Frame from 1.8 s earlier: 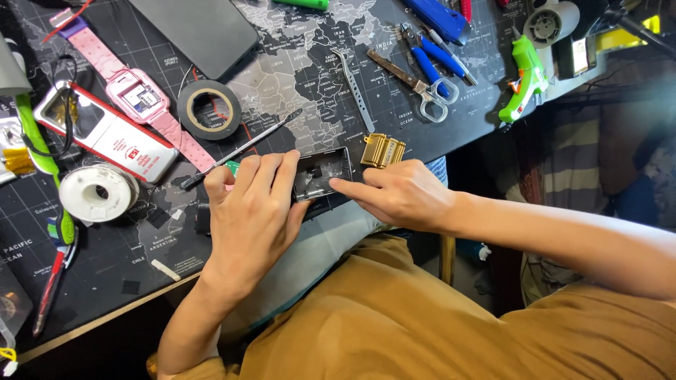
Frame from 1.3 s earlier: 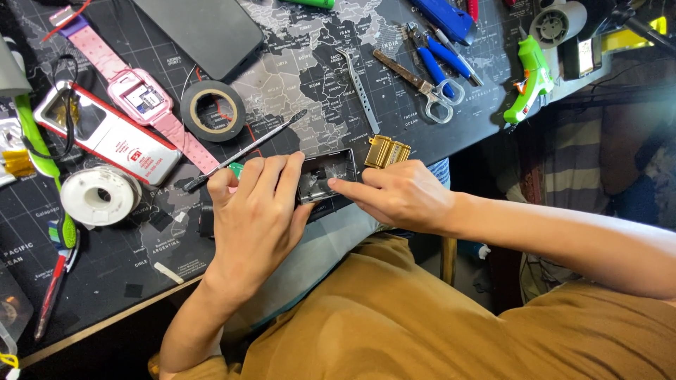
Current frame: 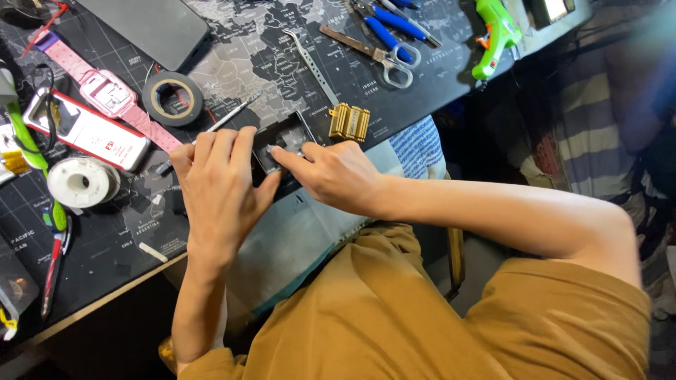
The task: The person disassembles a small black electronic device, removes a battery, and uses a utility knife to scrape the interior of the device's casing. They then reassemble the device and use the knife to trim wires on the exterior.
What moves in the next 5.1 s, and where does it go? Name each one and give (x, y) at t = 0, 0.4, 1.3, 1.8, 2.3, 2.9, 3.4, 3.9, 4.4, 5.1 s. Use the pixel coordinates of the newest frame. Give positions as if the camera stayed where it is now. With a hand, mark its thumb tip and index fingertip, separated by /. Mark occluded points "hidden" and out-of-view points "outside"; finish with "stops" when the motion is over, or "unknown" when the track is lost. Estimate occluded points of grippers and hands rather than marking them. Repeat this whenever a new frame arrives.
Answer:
small black plastic device casing: (282, 146) (277, 137) (282, 139) (278, 129) (278, 132) (272, 131) (274, 130) (274, 134) (277, 130) (282, 146)
left hand: (279, 173)/(250, 132) (275, 168)/(243, 131) (275, 172)/(248, 130) (307, 162)/(246, 112) (299, 157)/(248, 118) (288, 155)/(245, 119) (291, 150)/(249, 119) (292, 153)/(249, 119) (295, 156)/(251, 117) (295, 179)/(259, 127)
right hand: (302, 163)/(276, 150) (325, 138)/(277, 137) (308, 75)/(314, 77) (318, 73)/(303, 44) (318, 132)/(301, 118) (329, 135)/(293, 122) (326, 134)/(290, 124) (311, 134)/(283, 119) (314, 133)/(295, 120) (320, 139)/(286, 140)

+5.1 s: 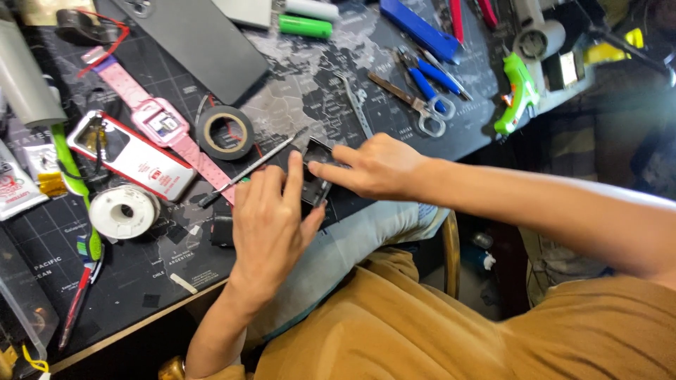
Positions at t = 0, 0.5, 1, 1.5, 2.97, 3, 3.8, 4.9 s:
left hand: (322, 205)/(296, 154) (321, 203)/(296, 152) (321, 208)/(298, 155) (321, 208)/(299, 153) (330, 190)/(292, 152) (330, 189)/(292, 152) (332, 189)/(293, 150) (311, 203)/(300, 154)
right hand: (348, 167)/(316, 165) (352, 164)/(329, 161) (349, 163)/(325, 162) (343, 161)/(316, 162) (304, 154)/(318, 158) (304, 153)/(319, 158) (330, 167)/(337, 167) (371, 154)/(351, 148)

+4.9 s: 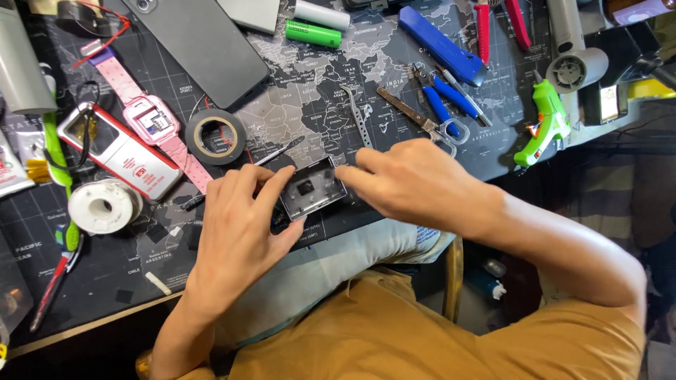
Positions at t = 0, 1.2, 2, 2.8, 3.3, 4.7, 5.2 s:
left hand: (297, 218)/(289, 170) (298, 228)/(294, 174) (306, 220)/(294, 176) (309, 226)/(299, 177) (311, 227)/(299, 176) (308, 222)/(298, 178) (306, 217)/(280, 148)
right hand: (363, 178)/(343, 169) (352, 169)/(343, 167) (352, 160)/(348, 153) (345, 158)/(342, 155) (322, 169)/(327, 160) (331, 153)/(328, 148) (321, 149)/(321, 142)

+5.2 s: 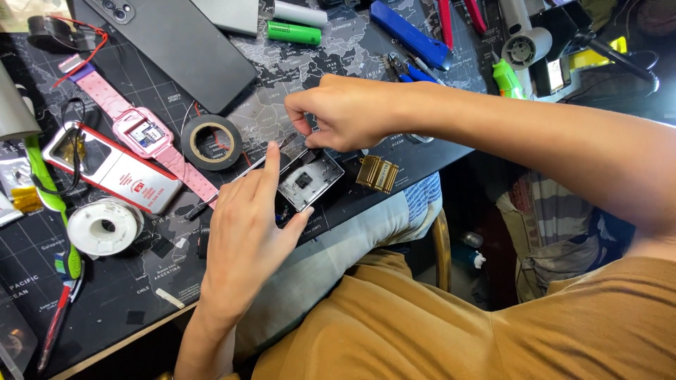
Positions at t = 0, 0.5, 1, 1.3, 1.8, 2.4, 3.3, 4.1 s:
right hand: (312, 142)/(312, 135) (305, 153)/(306, 141) (317, 145)/(321, 135) (316, 147)/(320, 137) (313, 151)/(319, 139) (312, 166)/(312, 147) (329, 149)/(332, 134) (322, 155)/(317, 155)

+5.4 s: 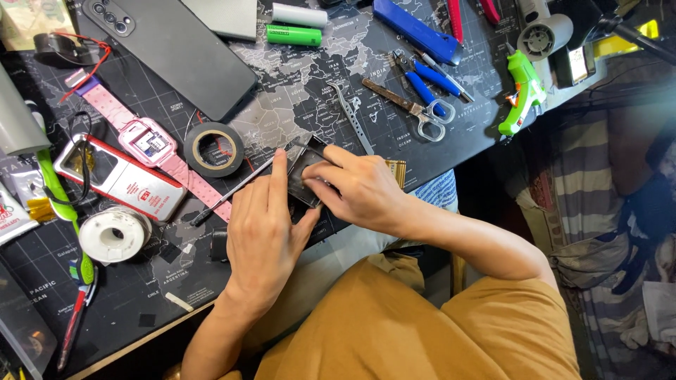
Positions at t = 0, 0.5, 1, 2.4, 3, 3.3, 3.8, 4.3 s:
small black plastic device casing: (309, 172) (313, 169) (313, 169) (315, 174) (307, 176) (303, 185) (308, 176) (316, 187)
slim black utility knife: (315, 153) (307, 162) (308, 162) (379, 75) (326, 136) (302, 163) (396, 66) hidden
left hand: (317, 202)/(280, 154) (313, 200)/(282, 155) (315, 199)/(282, 152) (302, 207)/(285, 159) (311, 208)/(283, 160) (308, 209)/(283, 165) (308, 205)/(284, 166) (338, 221)/(290, 155)
right hand: (307, 179)/(306, 174) (299, 176)/(306, 179) (297, 177)/(309, 185) (356, 105)/(356, 112) (312, 173)/(315, 160) (299, 174)/(311, 177) (371, 97)/(370, 97) (327, 173)/(337, 167)

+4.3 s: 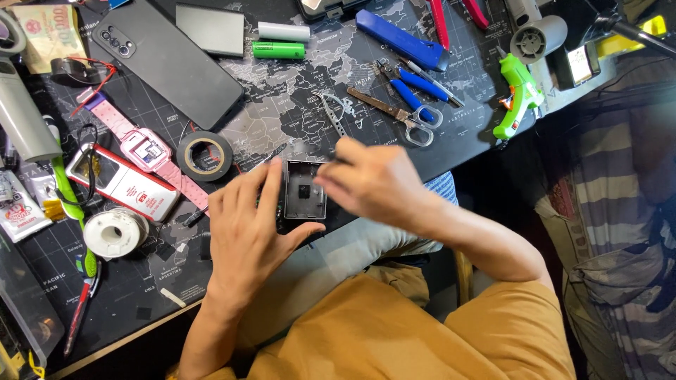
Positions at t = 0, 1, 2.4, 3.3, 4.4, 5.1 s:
small black plastic device casing: (304, 190) (313, 184) (310, 182) (268, 147) (258, 137) (259, 149)
slim black utility knife: hidden hidden (368, 48) (293, 94) (301, 67) (333, 110)
left hand: (327, 224)/(279, 160) (342, 207)/(292, 145) (334, 210)/(291, 147) (291, 152)/(238, 124) (258, 140)/(234, 108) (297, 152)/(219, 131)
right hand: (315, 177)/(325, 172) (312, 163)/(321, 168) (340, 80)/(336, 79) (256, 134)/(259, 120) (253, 101)/(250, 97) (271, 134)/(269, 133)

